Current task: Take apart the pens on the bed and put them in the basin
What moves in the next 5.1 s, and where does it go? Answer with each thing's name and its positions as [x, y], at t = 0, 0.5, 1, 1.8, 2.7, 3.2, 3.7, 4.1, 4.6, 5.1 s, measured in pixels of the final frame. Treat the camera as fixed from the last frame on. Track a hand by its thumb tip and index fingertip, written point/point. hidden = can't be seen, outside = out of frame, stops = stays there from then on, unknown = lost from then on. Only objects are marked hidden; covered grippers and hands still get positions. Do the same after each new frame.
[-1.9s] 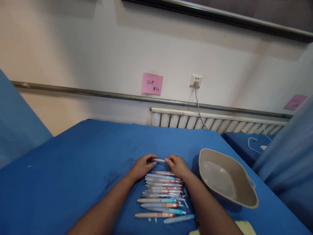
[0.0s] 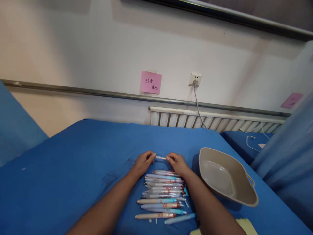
pale blue patterned pen: [161, 157] [162, 157] [171, 157] hidden hidden hidden hidden hidden [172, 155] [168, 153]
left hand: [156, 155]/[156, 160] [154, 152]/[153, 160] [148, 150]/[148, 152] [151, 157]/[150, 155] [147, 156]/[146, 154] [150, 160]/[152, 160] [147, 159]/[150, 159] [149, 156]/[151, 155] [148, 161]/[149, 156] [154, 158]/[156, 152]
right hand: [167, 158]/[166, 161] [168, 157]/[167, 160] [172, 157]/[171, 157] [169, 161]/[167, 161] [172, 160]/[170, 160] [172, 160]/[169, 160] [172, 161]/[169, 160] [176, 162]/[175, 154] [175, 157]/[175, 152] [172, 161]/[171, 157]

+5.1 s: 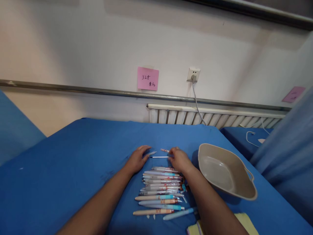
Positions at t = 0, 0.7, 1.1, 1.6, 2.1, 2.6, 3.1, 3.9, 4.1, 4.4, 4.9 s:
pale blue pen grip: [152, 153] [155, 147] stops
white pen refill: [159, 157] [160, 151] stops
pink patterned pen: [164, 168] [164, 168] [160, 169] [159, 167] [158, 161] [158, 157] [160, 158] [160, 156] [160, 156] [167, 155] [170, 150]
left hand: [151, 155]/[154, 150] [155, 151]/[157, 146] [154, 163]/[156, 162] [155, 166]/[157, 161] [154, 164]/[155, 159] [149, 155]/[150, 159] [152, 158]/[152, 151] [151, 155]/[152, 154] [152, 158]/[152, 151] [150, 156]/[151, 152] [149, 157]/[150, 156]
right hand: [170, 158]/[169, 154] [164, 170]/[164, 167] [164, 173]/[162, 168] [163, 166]/[161, 163] [164, 162]/[162, 160] [165, 159]/[164, 160] [165, 160]/[164, 159] [164, 157]/[165, 157] [165, 157]/[165, 157] [166, 156]/[167, 156] [170, 150]/[171, 151]

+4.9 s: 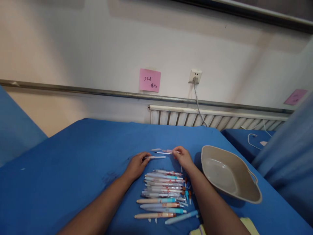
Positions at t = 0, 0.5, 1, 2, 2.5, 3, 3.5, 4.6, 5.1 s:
pink patterned pen: [172, 152] [164, 156] [164, 156] [171, 154] [167, 157] [166, 157] hidden hidden hidden
pale lilac patterned pen: [164, 172] [164, 172] [164, 172] [164, 172] [164, 172] [162, 172] [159, 164] stops
left hand: [150, 159]/[152, 157] [146, 159]/[147, 159] [141, 156]/[141, 157] [149, 156]/[151, 155] [145, 155]/[148, 149] [146, 154]/[148, 150] [156, 164]/[158, 163] [153, 160]/[156, 154] [154, 162]/[156, 154]
right hand: [172, 151]/[173, 153] [165, 155]/[166, 155] [165, 155]/[166, 155] [169, 154]/[169, 154] [166, 160]/[166, 158] [166, 175]/[165, 170] [163, 166]/[162, 164] [163, 164]/[164, 164] [164, 163]/[165, 163]

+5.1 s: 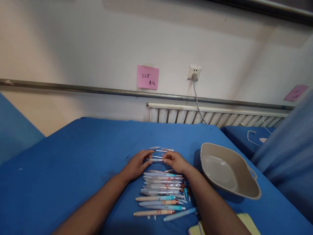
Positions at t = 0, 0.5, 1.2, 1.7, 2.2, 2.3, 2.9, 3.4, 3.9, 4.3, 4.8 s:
pale lilac patterned pen: [157, 160] [159, 158] [159, 159] [167, 156] [166, 153] [169, 151] [169, 151] [169, 151] [169, 151] [169, 151] hidden
pale pink pen: hidden hidden hidden [158, 171] [158, 171] [158, 171] [158, 164] [158, 160] [157, 161] [158, 161] [168, 159]
left hand: [153, 160]/[155, 152] [149, 160]/[152, 158] [151, 163]/[154, 162] [145, 159]/[146, 158] [146, 154]/[147, 152] [146, 154]/[147, 153] [154, 163]/[156, 160] [153, 160]/[154, 160] [152, 159]/[155, 155] [152, 161]/[155, 154] [144, 161]/[150, 160]
right hand: [163, 161]/[164, 161] [167, 159]/[168, 159] [164, 161]/[163, 159] [170, 157]/[169, 157] [164, 163]/[165, 160] [160, 172]/[161, 168] [160, 167]/[162, 166] [162, 163]/[164, 163] [162, 163]/[164, 163] [162, 164]/[164, 163] [171, 161]/[171, 160]

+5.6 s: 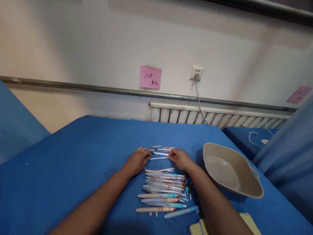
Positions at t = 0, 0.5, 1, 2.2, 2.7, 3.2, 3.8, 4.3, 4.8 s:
pale pink pen: [167, 157] [166, 155] [175, 154] [175, 154] [175, 154] hidden hidden hidden hidden
translucent pastel pen: hidden [160, 171] [159, 171] [156, 162] [157, 161] [157, 156] [158, 162] [159, 157] [164, 155]
left hand: [151, 158]/[153, 159] [148, 161]/[151, 159] [147, 157]/[149, 154] [152, 164]/[154, 156] [149, 161]/[153, 155] [146, 159]/[148, 157] [148, 164]/[150, 162] [145, 162]/[146, 159] [142, 157]/[142, 156]
right hand: [169, 160]/[168, 158] [169, 160]/[169, 157] [168, 171]/[165, 167] [164, 161]/[162, 162] [164, 161]/[163, 161] [172, 156]/[171, 155] [167, 163]/[166, 162] [171, 159]/[170, 155] [166, 163]/[162, 159]

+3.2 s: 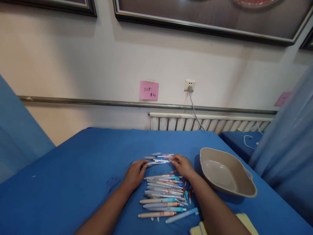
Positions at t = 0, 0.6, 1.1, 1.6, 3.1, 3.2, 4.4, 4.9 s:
translucent pastel pen: [157, 163] [159, 168] [160, 163] [164, 161] hidden hidden hidden hidden
peach patterned pen: [158, 177] [158, 177] [158, 177] [158, 177] [157, 168] [156, 169] [159, 169] [168, 162]
left hand: [147, 165]/[150, 164] [149, 170]/[151, 168] [147, 169]/[148, 166] [144, 164]/[144, 164] [152, 172]/[155, 170] [153, 170]/[155, 166] [152, 169]/[154, 159] [148, 164]/[147, 159]
right hand: [172, 162]/[171, 161] [167, 169]/[167, 169] [171, 165]/[170, 161] [166, 169]/[163, 166] [163, 170]/[163, 172] [162, 170]/[161, 172] [164, 169]/[163, 171] [171, 163]/[170, 164]

